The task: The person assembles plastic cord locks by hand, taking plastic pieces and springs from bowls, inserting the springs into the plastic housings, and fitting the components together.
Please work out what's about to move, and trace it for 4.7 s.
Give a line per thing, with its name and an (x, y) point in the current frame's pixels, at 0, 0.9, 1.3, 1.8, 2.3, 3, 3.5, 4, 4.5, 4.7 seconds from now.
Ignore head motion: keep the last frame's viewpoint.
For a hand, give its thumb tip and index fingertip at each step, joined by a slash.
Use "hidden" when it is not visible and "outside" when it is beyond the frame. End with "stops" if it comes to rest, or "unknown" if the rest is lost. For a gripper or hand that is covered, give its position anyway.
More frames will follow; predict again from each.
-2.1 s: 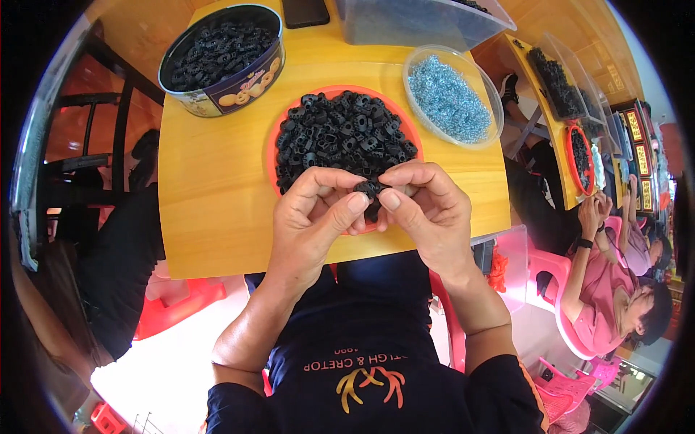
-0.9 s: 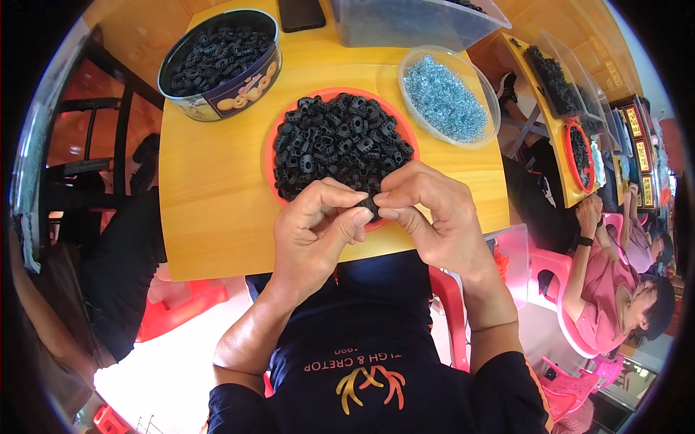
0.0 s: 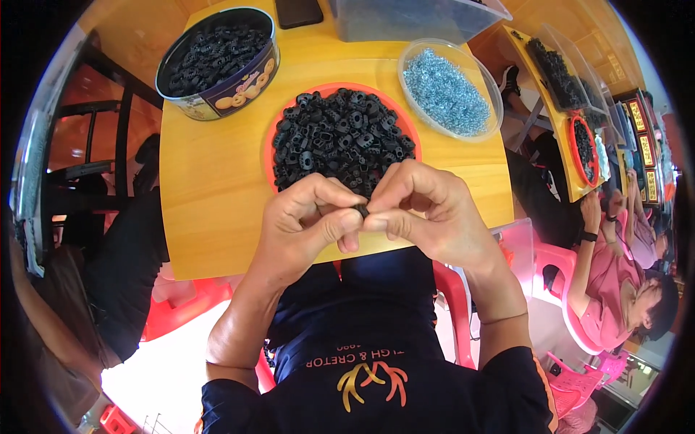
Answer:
black plastic cord lock: (362, 210) (383, 219) (382, 220) hidden hidden hidden hidden hidden hidden hidden
left hand: (358, 220)/(359, 210) (366, 224)/(370, 211) (367, 228)/(374, 215) (198, 68)/(191, 59) (261, 155)/(260, 129) (363, 195)/(367, 182) (362, 204)/(362, 187) stops
right hand: (370, 225)/(380, 218) (389, 228)/(401, 217) (382, 229)/(406, 224) (416, 158)/(425, 154) (373, 213)/(381, 196) (383, 190)/(384, 175) (386, 199)/(383, 174) (469, 119)/(472, 113) (462, 118)/(469, 115) (464, 122)/(468, 119)

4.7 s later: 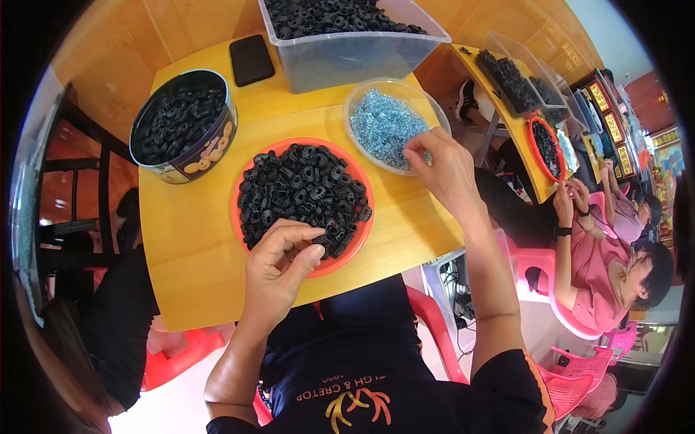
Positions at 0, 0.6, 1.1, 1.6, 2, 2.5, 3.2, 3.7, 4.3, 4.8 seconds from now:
black plastic cord lock housing: (321, 240) (322, 239) (318, 234) (330, 226) (381, 171) (379, 111) (389, 145) (371, 242) (268, 278) (271, 274)
small metal spring: hidden hidden (407, 139) (350, 210) (388, 151) (404, 114) (400, 141) (344, 199) (273, 278) (275, 273)
left hand: (319, 251)/(320, 235) (319, 249)/(320, 234) (314, 243)/(316, 228) (321, 233)/(326, 218) (375, 178)/(382, 164) (378, 112)/(378, 107) (382, 147)/(386, 138) (361, 247)/(369, 234) (264, 285)/(263, 271) (264, 278)/(265, 265)
right hand: (413, 154)/(417, 151) (396, 151)/(399, 141) (408, 146)/(411, 142) (363, 216)/(362, 205) (403, 149)/(399, 151) (409, 117)/(409, 115) (409, 149)/(412, 141) (383, 237)/(387, 226) (357, 196)/(360, 186) (340, 239)/(340, 224)

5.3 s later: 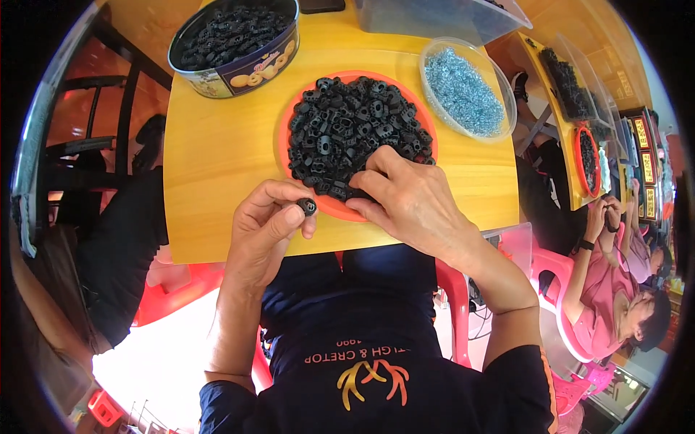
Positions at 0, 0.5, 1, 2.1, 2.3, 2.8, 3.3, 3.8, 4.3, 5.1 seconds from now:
black plastic cord lock housing: (306, 206) (304, 208) (306, 209) (369, 187) (377, 188) (374, 182) (376, 179) (377, 181) (385, 205) (383, 195)
small metal spring: (311, 206) (310, 207) (311, 209) (374, 187) (382, 188) hidden hidden hidden hidden hidden
black plastic cord lock plunger: hidden hidden hidden (390, 165) (390, 164) (393, 179) (390, 179) (389, 180) (393, 205) (390, 196)
left hand: (297, 213)/(303, 196) (295, 213)/(301, 197) (296, 210)/(303, 201) (356, 189)/(366, 175) (366, 190)/(376, 176) (361, 185)/(370, 169) (364, 184)/(374, 169) (370, 188)/(373, 175) (377, 211)/(376, 194) (377, 201)/(377, 194)
right hand: (359, 205)/(364, 186) (365, 202)/(366, 188) (359, 201)/(364, 188) (394, 176)/(393, 162) (395, 171)/(390, 151) (399, 191)/(394, 167) (398, 188)/(394, 169) (396, 187)/(395, 172) (399, 213)/(404, 205) (395, 205)/(407, 200)

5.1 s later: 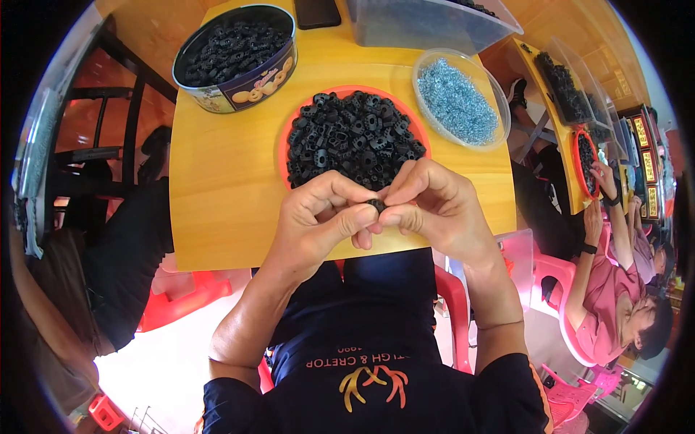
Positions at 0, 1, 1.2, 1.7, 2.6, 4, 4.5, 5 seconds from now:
black plastic cord lock housing: hidden hidden hidden hidden (376, 190) (363, 196) (379, 183) (386, 186)
small metal spring: hidden hidden hidden hidden hidden (474, 98) (449, 137) (391, 177)
left hand: (369, 211)/(369, 205) (258, 62)/(257, 47) (218, 58)/(217, 39) (313, 195)/(319, 176) (368, 202)/(365, 187) (352, 191)/(363, 187) (364, 173)/(378, 175) (368, 177)/(386, 179)
right hand: (386, 215)/(398, 209) (414, 179)/(411, 173) (420, 172)/(422, 169) (385, 174)/(391, 157) (391, 190)/(370, 180) (476, 101)/(478, 99) (463, 130)/(450, 123) (405, 174)/(398, 163)

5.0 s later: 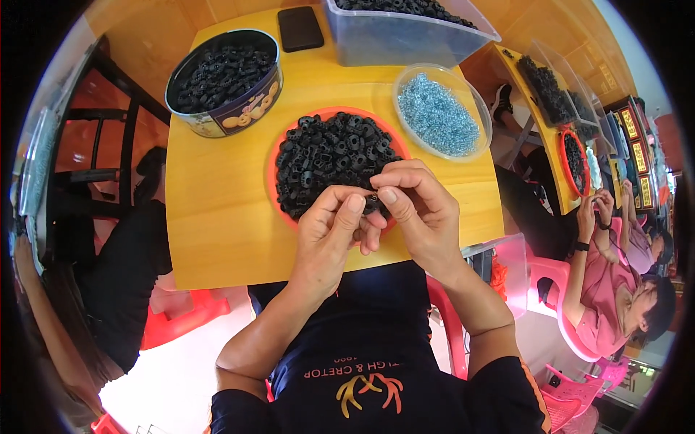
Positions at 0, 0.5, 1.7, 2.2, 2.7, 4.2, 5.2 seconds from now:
black plastic cord lock housing: (370, 203) (326, 226) (298, 225) (315, 217) hidden (353, 202) (356, 205)
small metal spring: (374, 194) (332, 223) (303, 224) (320, 216) hidden hidden hidden
left hand: (352, 196)/(370, 196) (311, 221)/(328, 219) (293, 231)/(300, 220) (310, 222)/(316, 211) unknown
right hand: (387, 191)/(380, 180) (402, 207)/(404, 180) (363, 209)/(360, 195) (368, 208)/(363, 196) (367, 193)/(373, 186) (374, 200)/(376, 185) (374, 212)/(372, 193)

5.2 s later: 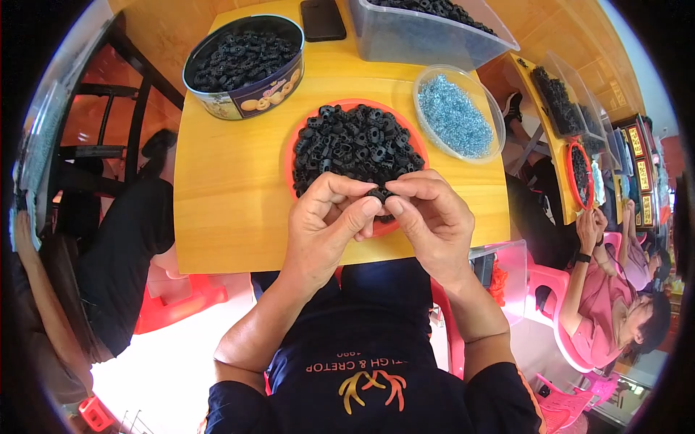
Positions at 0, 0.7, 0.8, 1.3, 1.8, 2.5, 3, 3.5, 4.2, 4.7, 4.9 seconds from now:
black plastic cord lock housing: (377, 195) (380, 199) (380, 200) (384, 207) (386, 216) (387, 228) (378, 189) (384, 192) (387, 195) (390, 210) (400, 212)
black plastic cord lock plunger: (387, 194) (388, 198) (388, 198) (390, 206) (393, 217) (388, 200) (384, 189) (392, 191) (395, 195) (395, 212) (406, 211)
left hand: (371, 203)/(367, 190) (375, 208)/(371, 195) (376, 208)/(373, 196) (383, 218)/(380, 204) (383, 226)/(380, 212) (385, 233)/(381, 231) (377, 200)/(376, 186) (374, 195)/(377, 183) (382, 203)/(379, 189) (384, 213)/(384, 205) (393, 216)/(394, 208)
right hand: (393, 204)/(394, 185) (400, 202)/(397, 189) (400, 203)/(400, 192) (401, 203)/(402, 195) (403, 215)/(409, 210) (397, 236)/(404, 232) (394, 195)/(395, 186) (408, 194)/(400, 177) (402, 199)/(404, 186) (405, 216)/(410, 211) (412, 215)/(425, 208)

